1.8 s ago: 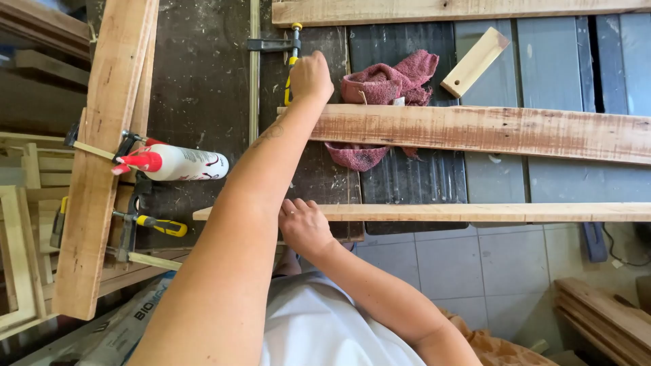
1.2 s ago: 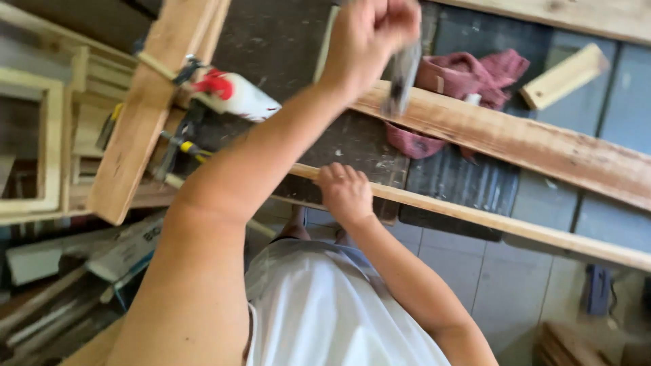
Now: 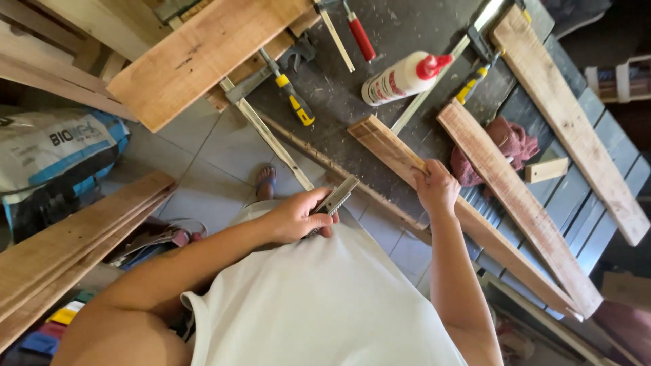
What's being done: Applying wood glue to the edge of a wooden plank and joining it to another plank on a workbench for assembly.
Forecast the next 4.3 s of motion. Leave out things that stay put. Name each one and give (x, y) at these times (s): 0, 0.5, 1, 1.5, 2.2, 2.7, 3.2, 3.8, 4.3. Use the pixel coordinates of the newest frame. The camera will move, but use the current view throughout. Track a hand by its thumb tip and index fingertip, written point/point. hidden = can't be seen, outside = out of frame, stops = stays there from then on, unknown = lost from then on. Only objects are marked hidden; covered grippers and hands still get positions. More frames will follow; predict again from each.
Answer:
metal utility knife: (334, 201) (335, 173) (332, 137) (323, 126) (325, 125) stops
long wooden plank with a split end: (470, 216) (470, 216) (467, 218) (450, 211) (447, 205) stops
left hand: (332, 217)/(341, 194) (338, 185)/(329, 190) (329, 142)/(318, 138) (317, 126)/(313, 127) (321, 123)/(319, 125) (319, 127)/(318, 133) (318, 131)/(316, 139) (317, 129)/(314, 136) (321, 128)/(315, 131)

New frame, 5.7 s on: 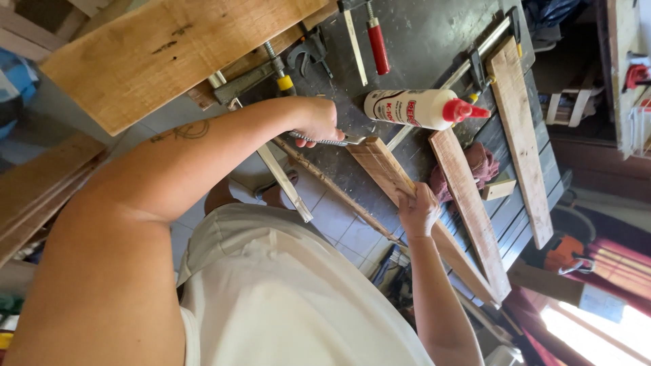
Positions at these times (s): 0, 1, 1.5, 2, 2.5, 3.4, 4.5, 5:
metal utility knife: (328, 140) (343, 135) (344, 127) (348, 127) (339, 125) (348, 132) (353, 135) (355, 141)
long wooden plank with a split end: (432, 226) (456, 223) (436, 211) (435, 210) (436, 210) (436, 215) (439, 217) (439, 219)
left hand: (341, 137)/(320, 140) (350, 143)/(323, 142) (349, 129)/(331, 124) (352, 130)/(327, 131) (340, 126)/(321, 130) (353, 138)/(334, 128) (360, 142)/(337, 132) (362, 147)/(339, 133)
right hand: (394, 190)/(410, 188) (359, 195)/(366, 190) (374, 201)/(406, 172) (373, 195)/(407, 172) (374, 196)/(405, 170) (368, 204)/(398, 172) stops

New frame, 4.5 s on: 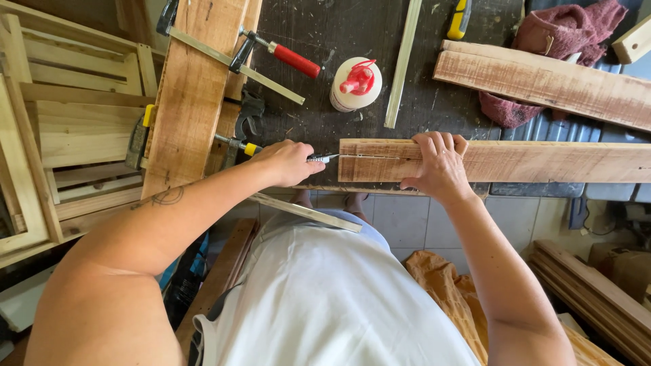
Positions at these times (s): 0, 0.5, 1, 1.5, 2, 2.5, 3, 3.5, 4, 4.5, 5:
metal utility knife: (317, 159) (321, 163) (324, 166) (331, 168) (331, 167) (332, 170) (330, 168) (332, 165) (336, 165) stops
long wooden plank with a split end: (496, 163) (498, 164) (496, 166) (498, 169) (505, 169) (505, 168) (502, 168) (503, 170) stops
left hand: (320, 164)/(309, 163) (323, 168)/(309, 163) (324, 177)/(309, 167) (331, 180)/(312, 173) (333, 177)/(314, 173) (333, 183)/(314, 177) (330, 181)/(312, 174) (330, 175)/(314, 172) (336, 172)/(313, 167) (338, 176)/(319, 176) (334, 154)/(316, 153)

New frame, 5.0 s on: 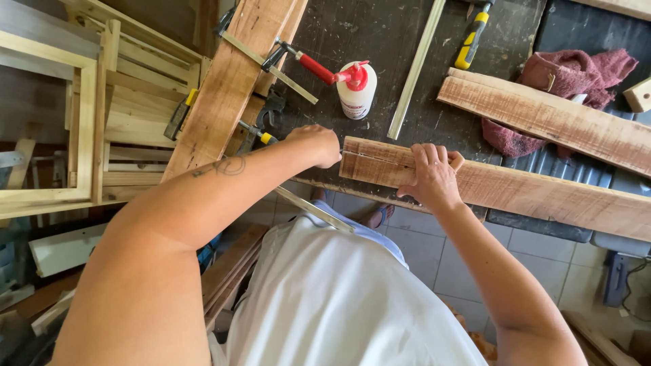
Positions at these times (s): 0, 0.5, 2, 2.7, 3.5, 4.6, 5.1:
metal utility knife: (337, 157) (339, 158) (341, 159) (335, 175) (334, 166) stops
white glue bottle with red cap: (356, 88) (356, 88) (356, 88) (356, 88) (364, 83) (328, 86) (331, 93)
left hand: (335, 148)/(321, 147) (334, 168)/(324, 169) (349, 170)/(327, 156) (353, 172)/(327, 160) (370, 112)/(362, 69) (342, 115)/(354, 109) (350, 124)/(358, 112)

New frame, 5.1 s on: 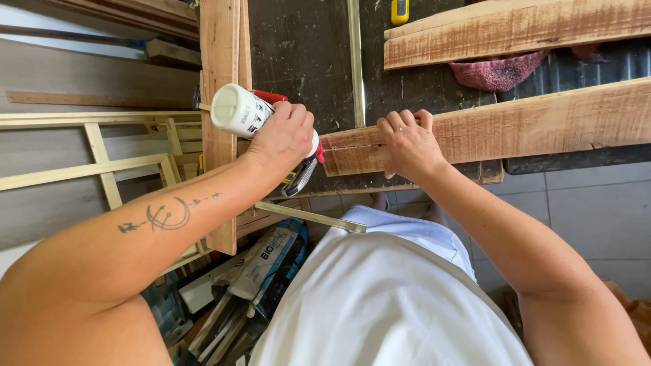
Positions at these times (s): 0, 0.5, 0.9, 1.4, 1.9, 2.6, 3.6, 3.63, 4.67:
white glue bottle with red cap: (264, 122) (268, 124) (265, 135) (265, 149) (265, 151) (265, 145) (263, 156) (263, 156) (269, 155)
left hand: (294, 139)/(298, 126) (300, 142)/(299, 126) (301, 147)/(298, 133) (301, 153)/(297, 144) (300, 152)/(296, 145) (301, 145)/(292, 132) (294, 154)/(290, 147) (294, 154)/(290, 148) (300, 157)/(295, 150)

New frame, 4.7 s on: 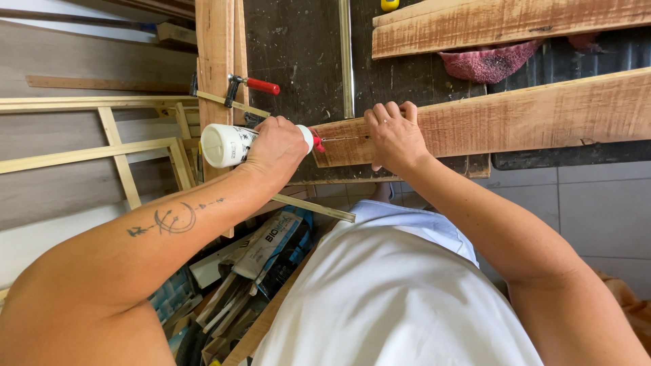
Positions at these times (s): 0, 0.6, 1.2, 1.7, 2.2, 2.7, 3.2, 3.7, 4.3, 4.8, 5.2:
white glue bottle with red cap: (256, 143) (266, 144) (272, 146) (277, 142) (267, 140) (252, 137) (249, 136) (241, 87) (279, 64) (267, 67) (267, 67)
left hand: (287, 146)/(281, 139) (295, 145)/(290, 138) (301, 143)/(297, 138) (309, 140)/(305, 136) (300, 140)/(294, 136) (289, 138)/(284, 137) (281, 138)/(279, 138) (255, 103)/(234, 87) (301, 70)/(269, 50) (303, 198)/(302, 185) (364, 184)/(353, 145)

